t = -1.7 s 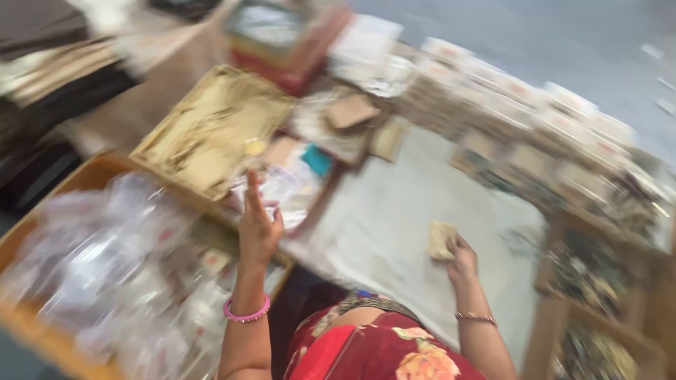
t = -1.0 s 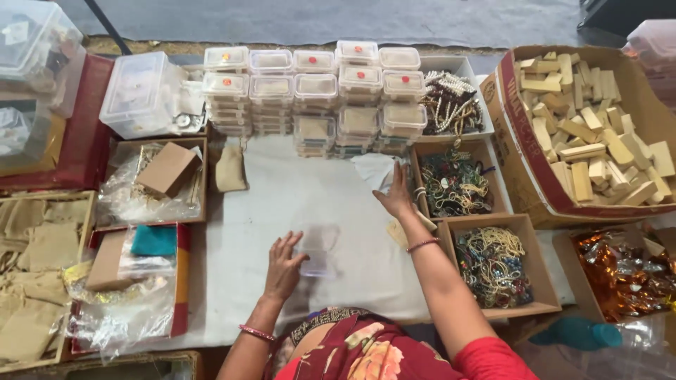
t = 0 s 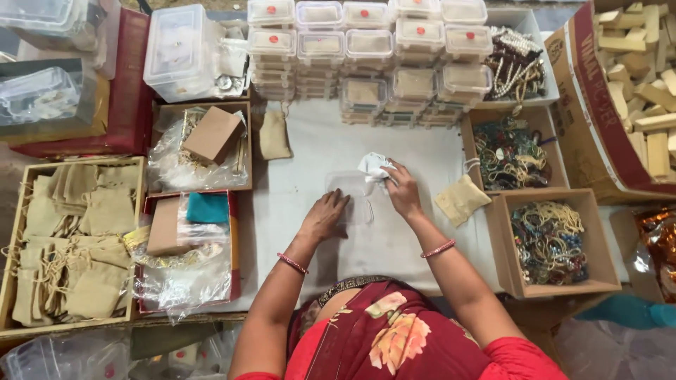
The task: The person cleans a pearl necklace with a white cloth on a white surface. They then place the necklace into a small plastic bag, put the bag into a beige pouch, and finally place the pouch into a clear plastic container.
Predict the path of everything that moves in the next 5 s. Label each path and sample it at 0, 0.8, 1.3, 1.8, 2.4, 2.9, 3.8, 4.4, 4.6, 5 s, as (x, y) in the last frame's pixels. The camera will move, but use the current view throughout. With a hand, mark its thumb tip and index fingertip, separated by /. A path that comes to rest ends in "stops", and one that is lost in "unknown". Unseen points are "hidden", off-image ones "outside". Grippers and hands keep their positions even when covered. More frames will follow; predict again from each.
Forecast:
small clear plastic container with hinged lid: (350, 198) (341, 185) (326, 197) (356, 192) (333, 195) (326, 196) (321, 220) (321, 219) (331, 210) (325, 187)
white cloth: (375, 166) (340, 212) (322, 222) (362, 209) (337, 223) (316, 208) (324, 202) (306, 186) (332, 182) (318, 200)
left hand: (343, 231)/(347, 196) (345, 201)/(345, 172) (352, 208)/(337, 177) (368, 207)/(368, 181) (333, 194)/(337, 178) (315, 190)/(321, 167) (292, 193)/(321, 194) (300, 196)/(318, 191) (302, 194)/(321, 187) (310, 182)/(318, 170)
right hand: (388, 180)/(383, 167) (343, 189)/(342, 165) (338, 189)/(336, 166) (379, 173)/(366, 160) (346, 181)/(343, 174) (329, 190)/(333, 163) (336, 213)/(324, 193) (323, 203)/(318, 186) (354, 179)/(353, 167) (328, 208)/(331, 194)

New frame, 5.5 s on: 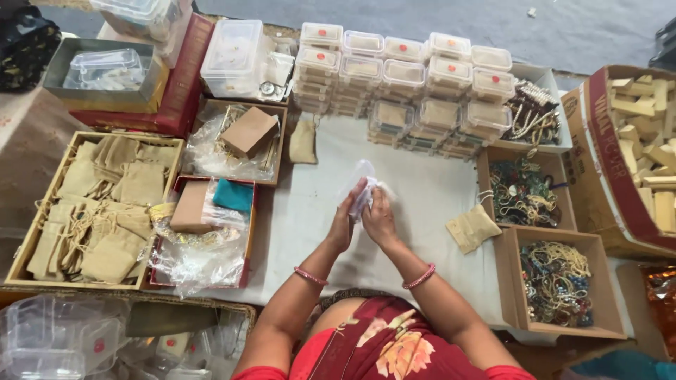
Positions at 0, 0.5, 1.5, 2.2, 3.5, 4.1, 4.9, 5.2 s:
small clear plastic container with hinged lid: (360, 190) (360, 178) (367, 195) (347, 192) (352, 190) (373, 196) (355, 193) (362, 198)
white cloth: (371, 195) (372, 192) (373, 207) (360, 202) (365, 180) (377, 178) (370, 174) (370, 183)
left hand: (346, 191)/(363, 181) (349, 190)/(363, 174) (365, 201)/(373, 193) (344, 193)/(360, 188) (339, 190)/(359, 188) (377, 194)/(346, 169) (346, 187)/(357, 171) (363, 199)/(363, 178)
right hand: (361, 204)/(369, 188) (363, 203)/(367, 196) (375, 211)/(374, 202) (356, 225)/(354, 214) (354, 204)/(358, 183) (379, 189)/(390, 178) (365, 200)/(362, 180) (366, 202)/(370, 189)

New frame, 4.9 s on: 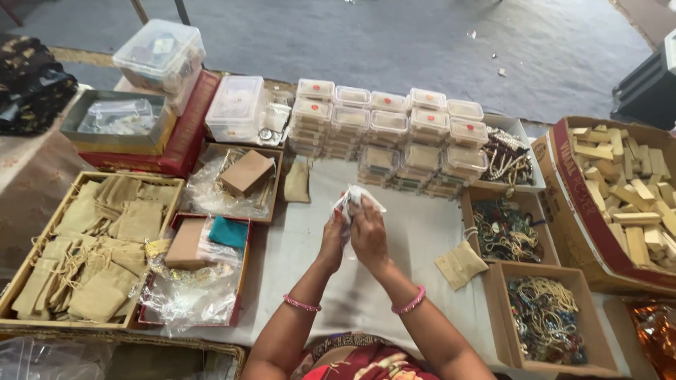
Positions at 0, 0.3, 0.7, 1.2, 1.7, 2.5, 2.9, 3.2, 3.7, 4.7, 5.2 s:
small clear plastic container with hinged lid: (344, 214) (351, 220) (346, 217) (345, 221) (344, 214) (346, 247) (343, 243) (341, 244) (340, 247) (344, 248) (345, 245)
beige drawstring pouch: (459, 265) (459, 265) (459, 265) (459, 265) (459, 265) (459, 265) (436, 252) (358, 224) (338, 250) stops
white cloth: (359, 201) (359, 211) (349, 209) (358, 225) (360, 208) (401, 214) stops
left hand: (336, 208)/(346, 195) (352, 220)/(352, 202) (349, 223)/(343, 203) (357, 230)/(326, 208) (339, 215)/(352, 209) (344, 238)/(320, 215) (340, 260)/(342, 253) (343, 261)/(329, 233) (332, 276)/(334, 268) (328, 264)/(330, 256) (326, 266)/(327, 262)
right hand: (354, 222)/(351, 203) (355, 226)/(359, 214) (351, 233)/(348, 221) (359, 229)/(366, 222) (349, 223)/(355, 197) (444, 285)/(450, 269) (438, 258)/(436, 251) (376, 245)/(369, 237) (357, 274)/(347, 268) (351, 268)/(353, 262) (351, 271)/(345, 260)

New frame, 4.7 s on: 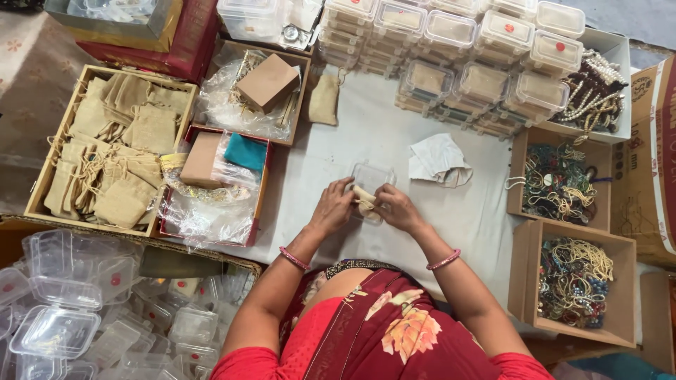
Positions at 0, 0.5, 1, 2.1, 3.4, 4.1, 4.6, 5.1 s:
small clear plastic container with hinged lid: (371, 190) (372, 186) (373, 187) (369, 196) (368, 184) (380, 208) (394, 179) (444, 73)
beige drawstring pouch: (365, 202) (362, 199) (364, 198) (369, 196) (368, 184) (380, 208) (394, 179) (445, 71)
left hand: (351, 204)/(354, 197) (349, 205)/(350, 200) (359, 214)/(351, 207) (365, 211)/(359, 198) (357, 210)/(357, 183) (373, 215)/(376, 197) (380, 201)/(385, 182) (377, 196)/(374, 171)
right hand: (374, 210)/(377, 206) (375, 214)/(370, 203) (370, 223)/(370, 212) (371, 213)/(375, 191) (380, 207)/(377, 185) (383, 217)/(385, 199) (402, 189)/(400, 174) (438, 93)/(448, 79)

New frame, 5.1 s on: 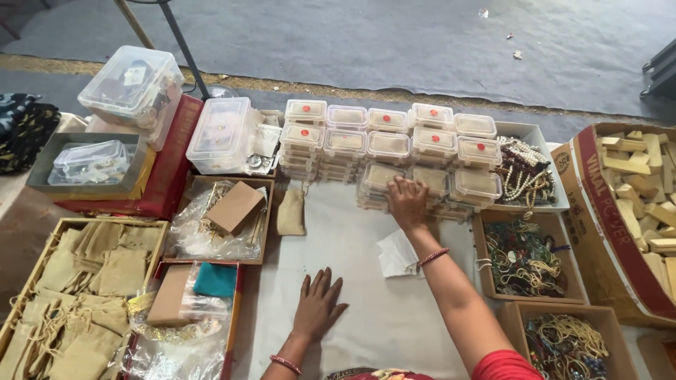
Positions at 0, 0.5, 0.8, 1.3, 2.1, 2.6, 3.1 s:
small clear plastic container with hinged lid: (383, 178) (376, 167) stops
beige drawstring pouch: (383, 177) (376, 166) stops
left hand: (346, 304)/(339, 277) (345, 305)/(340, 277) (346, 361)/(348, 341) (322, 293)/(315, 297) (329, 299)/(318, 305) stops
right hand: (384, 194)/(389, 182) (362, 322)/(355, 302) (405, 351)/(403, 340) (547, 268)/(547, 263) (544, 235)/(545, 232) (491, 238)/(491, 224) (515, 231)/(507, 226)

